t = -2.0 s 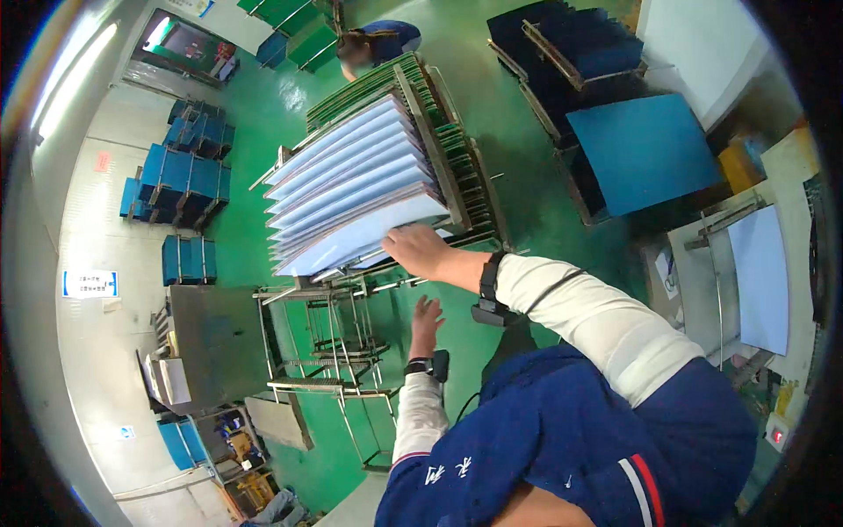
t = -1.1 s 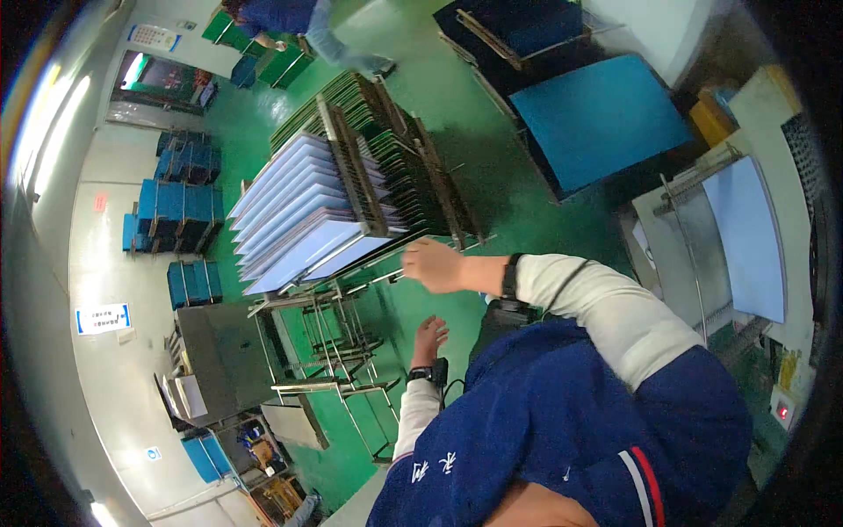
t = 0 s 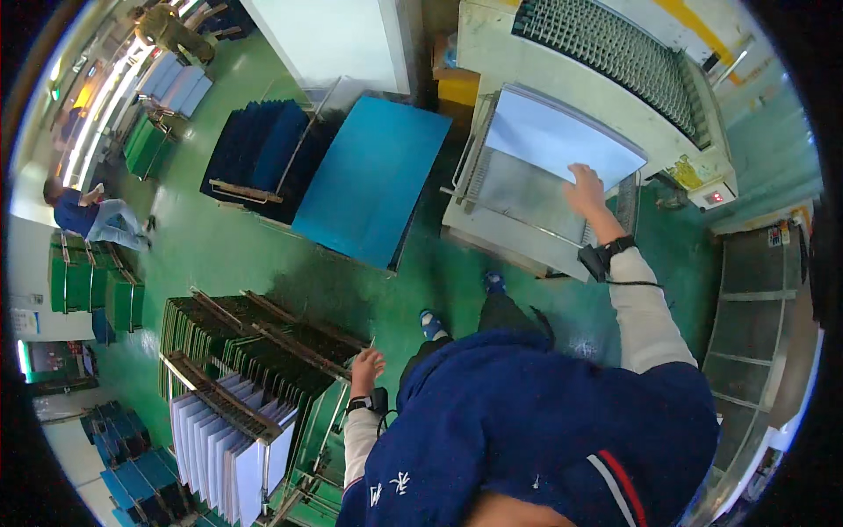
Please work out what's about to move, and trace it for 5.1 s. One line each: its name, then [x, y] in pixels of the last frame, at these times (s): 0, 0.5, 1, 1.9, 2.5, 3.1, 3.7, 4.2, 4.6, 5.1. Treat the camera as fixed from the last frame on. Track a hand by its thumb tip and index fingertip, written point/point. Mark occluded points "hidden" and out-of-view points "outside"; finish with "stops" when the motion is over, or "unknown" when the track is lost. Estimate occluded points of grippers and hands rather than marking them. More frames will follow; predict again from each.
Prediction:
large pale blue panel: [560, 138] [553, 143] [550, 146] [612, 72] [624, 42] [627, 25] stops
large pale blue panel: hidden hidden hidden [557, 141] [557, 141] [560, 131] [555, 139] [614, 46] [633, 35] [632, 51]
left hand: [375, 354]/[376, 349] [429, 363]/[424, 358] [451, 321]/[446, 321] [439, 294]/[438, 296] [446, 314]/[443, 315] [449, 312]/[446, 312] [453, 326]/[449, 326] [435, 292]/[434, 292] [442, 304]/[438, 302] [425, 299]/[421, 299]
right hand: [568, 184]/[573, 167] [566, 146]/[565, 128] [568, 136]/[564, 128] [667, 100]/[668, 87] [644, 78]/[637, 72] [588, 112]/[584, 109] [577, 126]/[582, 124] [670, 72]/[671, 71] [670, 99]/[666, 92] [634, 97]/[625, 102]

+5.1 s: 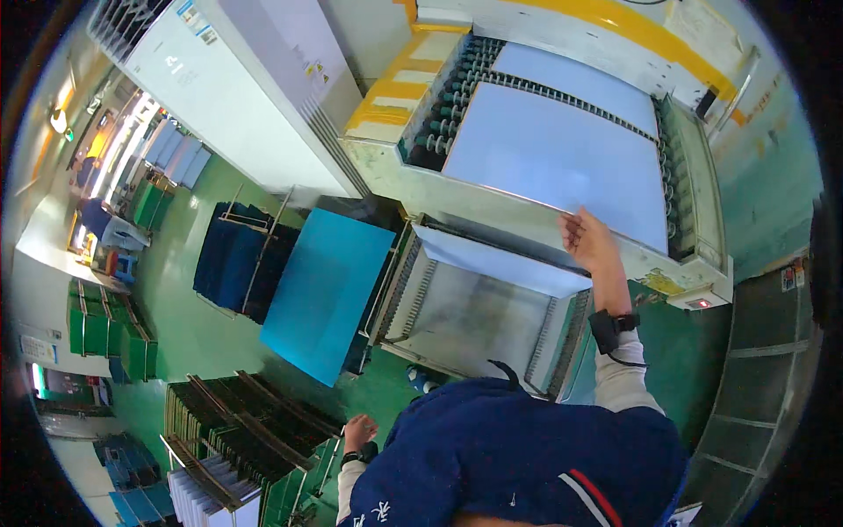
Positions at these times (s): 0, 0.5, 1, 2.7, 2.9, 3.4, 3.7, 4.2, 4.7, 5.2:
large pale blue panel: [560, 161] [583, 103] stops
large pale blue panel: [501, 261] [501, 261] [480, 257] [552, 230] [548, 225] [565, 225] [562, 206] [569, 189] [570, 178] [558, 165]
left hand: [364, 417]/[364, 414] [370, 422]/[372, 417] [379, 441]/[380, 438] [361, 407]/[363, 405] [368, 411]/[366, 410] [363, 410]/[360, 400] [364, 409]/[363, 404] [359, 404]/[359, 401] [351, 395]/[352, 392] [392, 359]/[394, 365]
right hand: [581, 208]/[568, 217] [539, 228]/[538, 234] [505, 252]/[515, 241] [580, 274]/[570, 274] [567, 282]/[560, 285] [555, 276]/[548, 278] [552, 258]/[544, 262] [556, 239]/[551, 246] [555, 226]/[553, 232] [563, 212]/[556, 218]

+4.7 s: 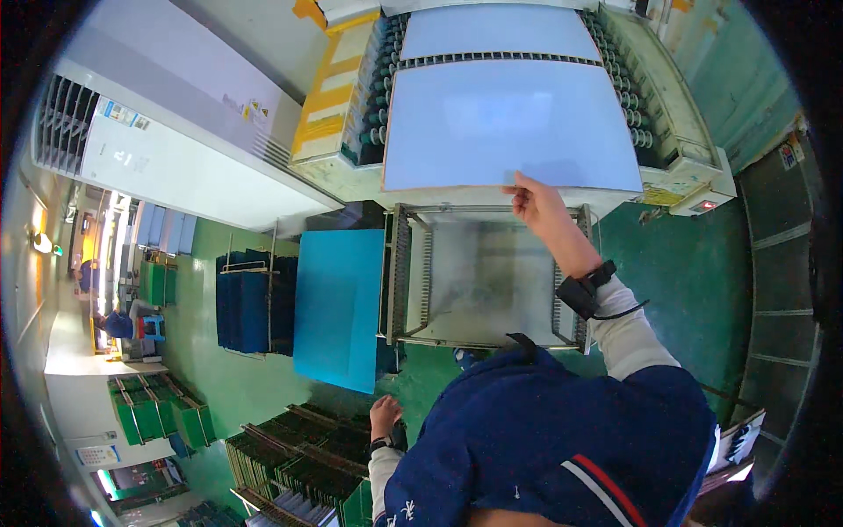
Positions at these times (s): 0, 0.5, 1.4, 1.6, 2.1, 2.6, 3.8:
large pale blue panel: [507, 124] [489, 115] [443, 113] stops
wide slotted metal rack: [487, 274] [487, 274] [478, 291] [482, 291] [481, 285] [471, 287] [501, 284]
left hand: [389, 398]/[390, 395] [415, 352]/[419, 357] [450, 346]/[447, 356] [452, 345]/[452, 356] [456, 352]/[455, 362] [451, 351]/[447, 360] [406, 306]/[392, 300]
right hand: [519, 175]/[520, 181] [523, 158]/[519, 167] [444, 204]/[452, 219] [444, 205]/[450, 215] [445, 226]/[447, 222] [448, 220]/[452, 220] [439, 363]/[442, 359]

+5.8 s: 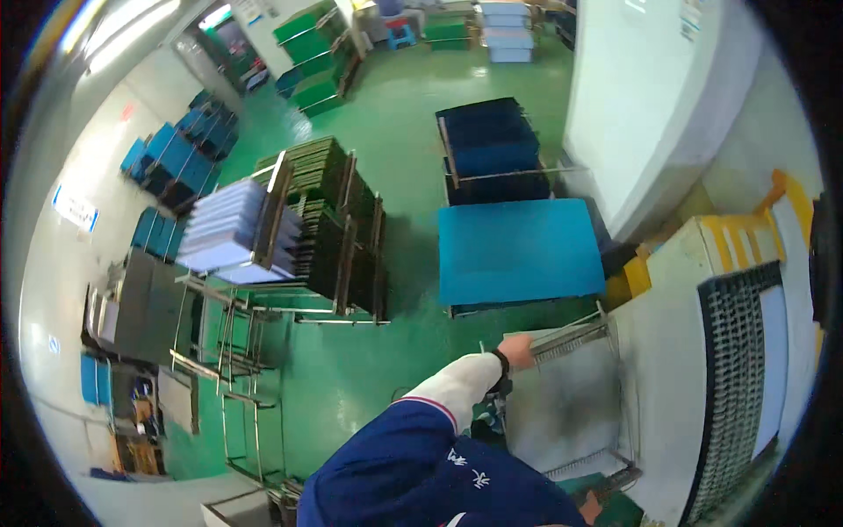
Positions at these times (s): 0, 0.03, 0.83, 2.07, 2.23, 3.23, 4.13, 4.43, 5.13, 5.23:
wide slotted metal rack: [566, 402] [565, 403] [410, 370] [222, 384] [217, 369] [219, 335] [204, 326] stops
left hand: [535, 355]/[530, 343] [530, 358]/[525, 347] [322, 412]/[318, 413] [217, 432]/[216, 441] [209, 416]/[208, 424] [202, 370]/[199, 376] [171, 304]/[171, 302] [183, 251]/[190, 250] [192, 250]/[197, 256] [191, 249]/[197, 254]
right hand: [599, 484]/[597, 490] [599, 483]/[598, 488] [482, 352]/[493, 345] [209, 328]/[212, 319] [210, 318]/[212, 309] [219, 351]/[221, 353] [291, 329]/[295, 333] [283, 256]/[287, 257] [281, 219]/[289, 228] [286, 222]/[295, 232]

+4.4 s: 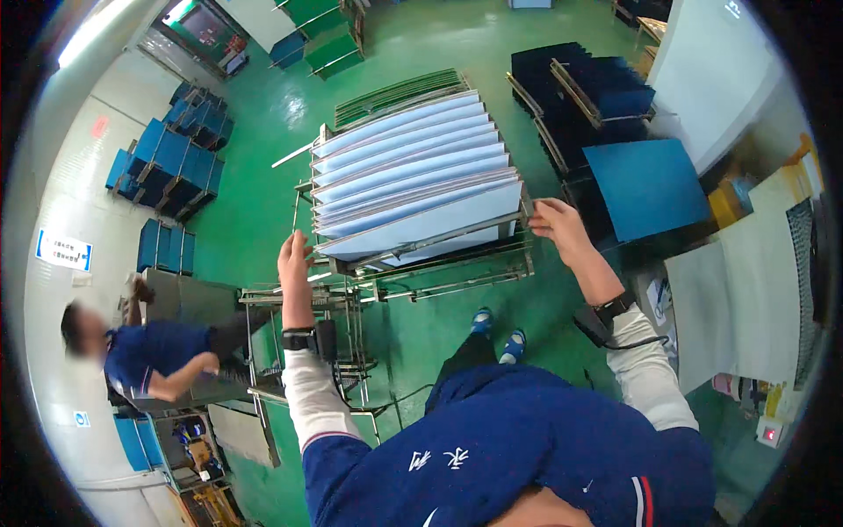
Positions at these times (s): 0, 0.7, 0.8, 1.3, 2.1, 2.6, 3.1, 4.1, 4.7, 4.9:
metal rack of small pale blue panels: [415, 180] [426, 186] [438, 188] [653, 218] [727, 321] stops
small copper-edged pale blue panel: hidden hidden hidden hidden hidden hidden hidden hidden [815, 297] [812, 313]
left hand: [297, 237]/[300, 235] [311, 233]/[324, 240] [321, 228]/[334, 235] [567, 180]/[563, 185] [714, 265]/[707, 264] [738, 262]/[734, 261] unknown
right hand: [540, 205]/[534, 208] [515, 157]/[520, 169] [536, 160]/[540, 174] [712, 267]/[706, 270] [733, 392]/[730, 385] [738, 384]/[735, 387] [743, 325]/[742, 329] unknown

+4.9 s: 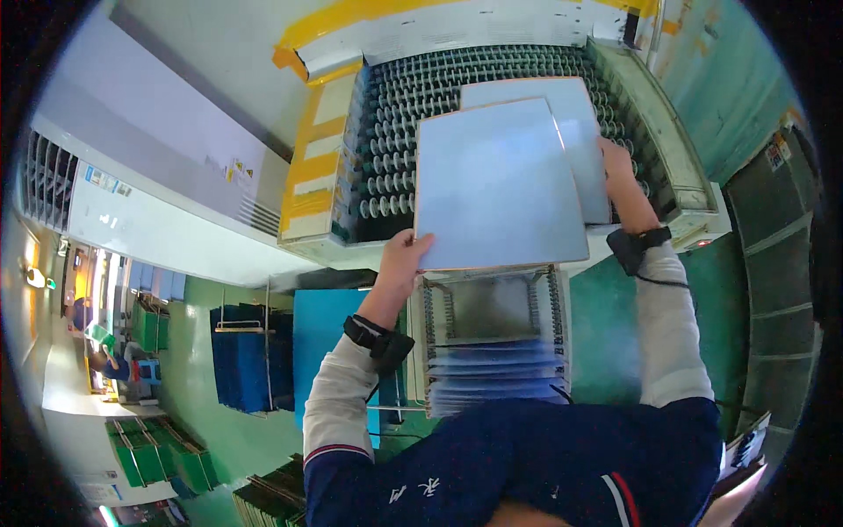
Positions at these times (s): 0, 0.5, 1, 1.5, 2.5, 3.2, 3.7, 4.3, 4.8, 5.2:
small copper-edged pale blue panel: [497, 187] [455, 152] [438, 118] [434, 108] hidden [422, 98] stops
small copper-edged pale blue panel: [547, 142] [556, 125] [550, 107] [543, 96] hidden [527, 76] stops
small copper-edged pale blue panel: hidden hidden hidden hidden [474, 348] [471, 265] [472, 241] [442, 194] [438, 175] [437, 168]
small copper-edged pale blue panel: hidden hidden hidden hidden hidden [509, 212] [565, 196] [560, 173] hidden hidden
left hand: [424, 237]/[427, 239] [444, 222]/[426, 191] [432, 184]/[417, 159] [428, 168]/[412, 146] [403, 378]/[400, 371] [445, 354]/[441, 347] [407, 298]/[409, 300] [427, 242]/[403, 209] [419, 219]/[400, 185] [417, 211]/[398, 180]
right hand: [589, 139]/[582, 148] [573, 157]/[583, 135] [567, 147]/[577, 125] [560, 133]/[569, 112] [519, 350]/[520, 340] [575, 273]/[574, 274] [620, 198]/[615, 200] [575, 210]/[584, 181] unknown

